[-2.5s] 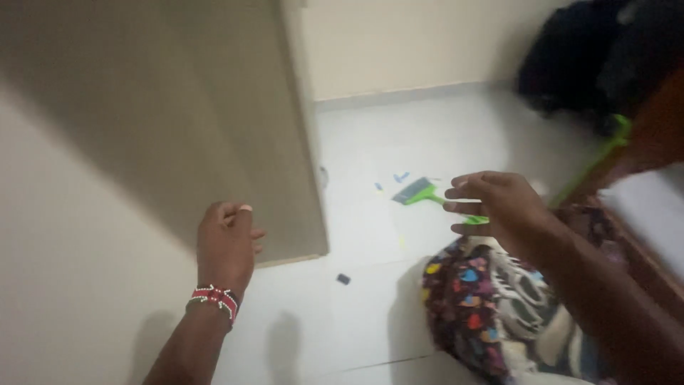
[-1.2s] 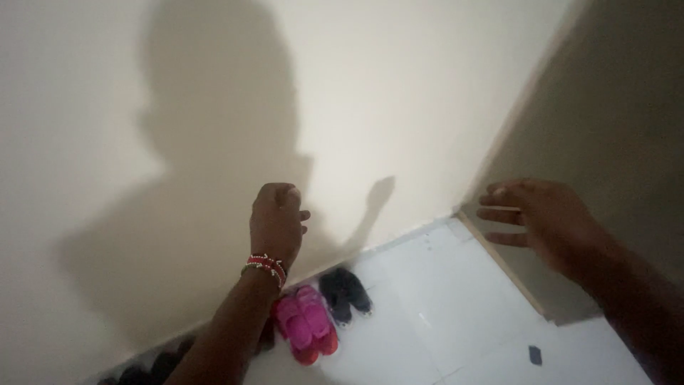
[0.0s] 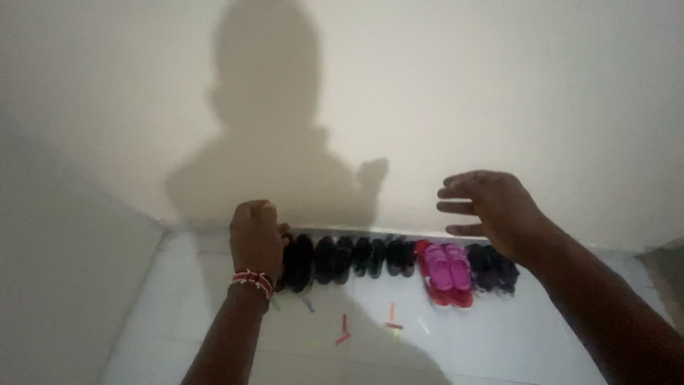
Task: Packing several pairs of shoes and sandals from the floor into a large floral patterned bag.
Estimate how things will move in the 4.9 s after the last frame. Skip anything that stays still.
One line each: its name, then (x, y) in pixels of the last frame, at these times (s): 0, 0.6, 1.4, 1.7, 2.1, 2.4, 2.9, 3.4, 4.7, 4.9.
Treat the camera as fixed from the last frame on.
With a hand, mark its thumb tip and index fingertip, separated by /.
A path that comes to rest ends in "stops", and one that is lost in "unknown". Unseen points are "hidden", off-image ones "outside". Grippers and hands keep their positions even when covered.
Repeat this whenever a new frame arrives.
black sneaker with yellow tongue label: (285, 264) (285, 264) (285, 264) (285, 264) (285, 264) (285, 264) (285, 264) (285, 264) (329, 273) (327, 273)
black sneaker with red insole mark: (302, 263) (302, 263) (302, 263) (302, 263) (302, 263) (302, 263) (302, 263) (302, 263) (335, 263) (337, 265)
left hand: (270, 203)/(276, 204) (235, 225)/(241, 221) (256, 216)/(258, 210) (252, 211)/(261, 210) (244, 191)/(245, 188) (244, 184)/(246, 185) (270, 192)/(261, 183) (269, 229)/(269, 231) (342, 304)/(324, 293) (344, 306)/(326, 299)
right hand: (454, 179)/(446, 186) (427, 177)/(422, 177) (408, 183)/(405, 183) (401, 171)/(394, 173) (398, 166)/(395, 167) (395, 172)/(391, 174) (387, 183)/(379, 186) (362, 239)/(355, 239) (359, 292)/(377, 278) (360, 297)/(369, 295)

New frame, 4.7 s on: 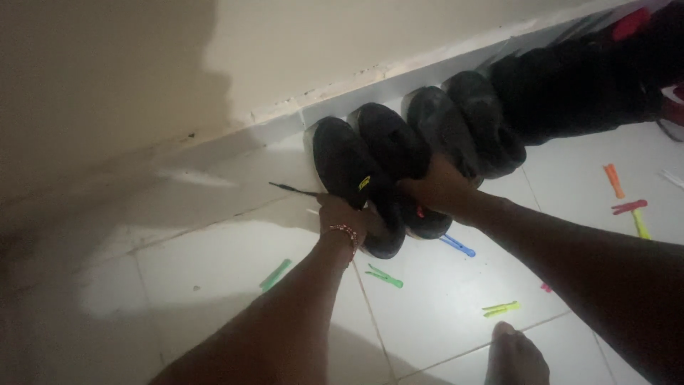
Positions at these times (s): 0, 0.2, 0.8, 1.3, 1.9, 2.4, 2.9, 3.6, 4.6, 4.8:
black sneaker with yellow tongue label: (356, 184) (350, 189) (320, 203) (247, 249) hidden hidden hidden hidden hidden hidden
black sneaker with red insole mark: (400, 166) (395, 171) (379, 180) (433, 178) hidden hidden hidden hidden hidden hidden
left hand: (369, 208)/(333, 203) (375, 209)/(339, 210) (325, 225)/(318, 230) (263, 264)/(243, 248) unknown
right hand: (398, 182)/(416, 146) (402, 190)/(409, 177) (393, 204)/(416, 168) (470, 173)/(449, 156) unknown

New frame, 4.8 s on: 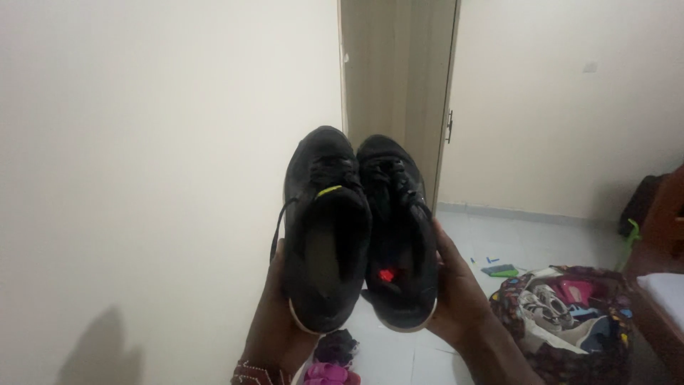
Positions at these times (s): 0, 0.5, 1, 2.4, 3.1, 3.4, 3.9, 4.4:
black sneaker with yellow tongue label: (326, 227) (336, 241) (347, 251) (335, 244) (344, 261) (335, 260) (327, 259) (319, 256)
black sneaker with red insole mark: (397, 232) (421, 233) (432, 237) (428, 250) (421, 249) (420, 245) (394, 245) (383, 240)
left hand: (278, 248)/(318, 234) (294, 237)/(324, 248) (328, 246)/(335, 238) (353, 289)/(300, 232) (348, 262)/(315, 260) (314, 258)/(323, 262) (290, 262)/(323, 254) (284, 261)/(317, 250)
right hand: (435, 222)/(390, 229) (444, 213)/(425, 228) (432, 230)/(454, 221) (418, 283)/(462, 232) (426, 251)/(434, 257) (449, 233)/(419, 251) (420, 239)/(398, 220) (418, 222)/(373, 232)

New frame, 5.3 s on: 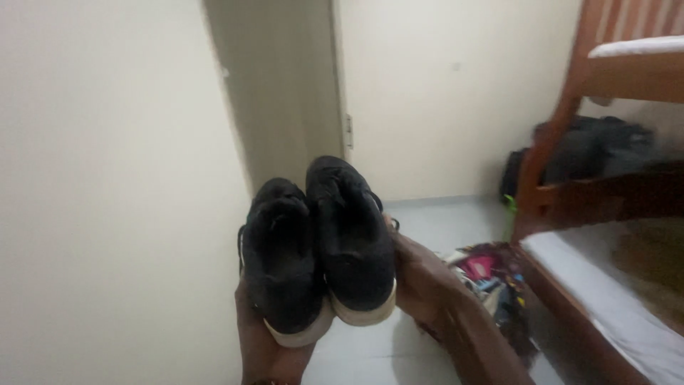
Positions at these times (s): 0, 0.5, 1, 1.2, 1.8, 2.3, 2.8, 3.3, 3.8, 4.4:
black sneaker with yellow tongue label: (283, 260) (348, 248) (406, 227) (424, 212) (438, 179) (456, 156) (457, 144) (478, 117) (481, 115) (469, 120)
black sneaker with red insole mark: (352, 238) (419, 231) (472, 218) (484, 207) (494, 174) (501, 157) (497, 147) (510, 118) (512, 120) (497, 129)
left hand: (245, 258)/(279, 237) (317, 251)/(352, 229) (379, 236)/(406, 218) (398, 218)/(420, 198) (417, 184)/(435, 169) (439, 156)/(460, 143) (446, 144)/(460, 143) (471, 116)/(477, 116) (476, 109)/(483, 111) (463, 110)/(472, 112)
right hand: (389, 223)/(357, 226) (457, 200)/(435, 210) (511, 164)/(481, 174) (499, 167)/(505, 148) (496, 157)/(501, 157) (485, 143)/(493, 156) (478, 140)/(497, 147) (501, 117)/(515, 116) (500, 113)/(515, 116) (484, 120)/(495, 125)

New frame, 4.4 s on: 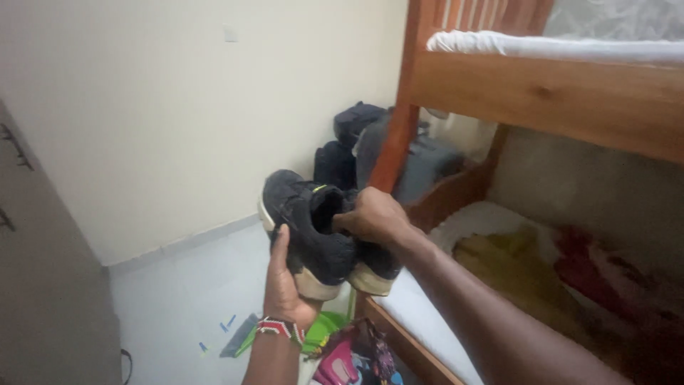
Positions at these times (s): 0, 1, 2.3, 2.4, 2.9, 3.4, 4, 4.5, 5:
black sneaker with yellow tongue label: (306, 232) (315, 232) (338, 325) (341, 332) (339, 350) (335, 352) (337, 364) stops
black sneaker with red insole mark: (366, 241) (353, 234) (365, 316) (368, 324) (363, 341) (359, 337) (361, 347) stops
left hand: (284, 227)/(308, 214) (296, 222)/(299, 234) (307, 351)/(306, 349) (315, 352)/(314, 355) (319, 362)/(306, 342) outside/(315, 371) (331, 374)/(320, 366) (338, 369)/(327, 367) (340, 379)/(332, 372)
right hand: (336, 224)/(358, 227) (333, 221)/(347, 216) (355, 324)/(367, 329) (357, 331)/(370, 335) (358, 353)/(367, 350) (355, 357)/(365, 356) (356, 369)/(367, 361) (353, 370)/(364, 366) (354, 370)/(366, 367)

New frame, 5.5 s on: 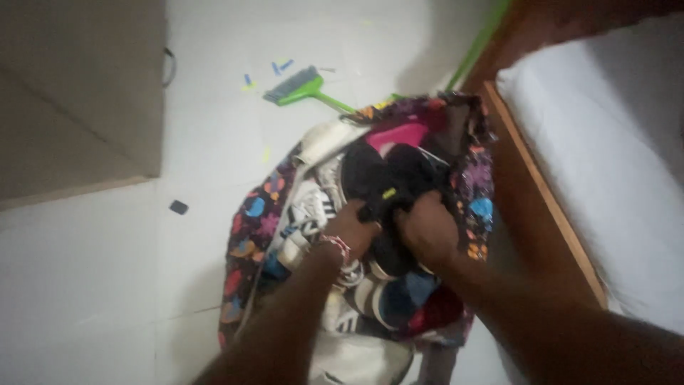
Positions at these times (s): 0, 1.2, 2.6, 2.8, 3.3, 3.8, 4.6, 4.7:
black sneaker with yellow tongue label: (377, 203) (370, 209) (343, 218) (337, 230) (319, 248) (319, 238) (316, 245) (317, 246)
black sneaker with red insole mark: (421, 192) (422, 201) (352, 172) (336, 178) (317, 178) (325, 162) (329, 171) (329, 170)
large floral patterned bag: (358, 241) (358, 241) (399, 235) (398, 234) (392, 227) (395, 217) (401, 214) (402, 215)
left hand: (378, 227)/(363, 206) (344, 206)/(341, 190) (285, 180)/(273, 165) (278, 175)/(275, 175) (272, 178)/(271, 173) (277, 172)/(282, 175) (301, 212)/(281, 199) (300, 213)/(280, 200)
right hand: (400, 210)/(431, 203) (390, 221)/(414, 210) (376, 189)/(360, 167) (363, 197)/(338, 181) (327, 206)/(310, 201) (312, 192)/(309, 188) (321, 210)/(318, 170) (325, 207)/(319, 171)

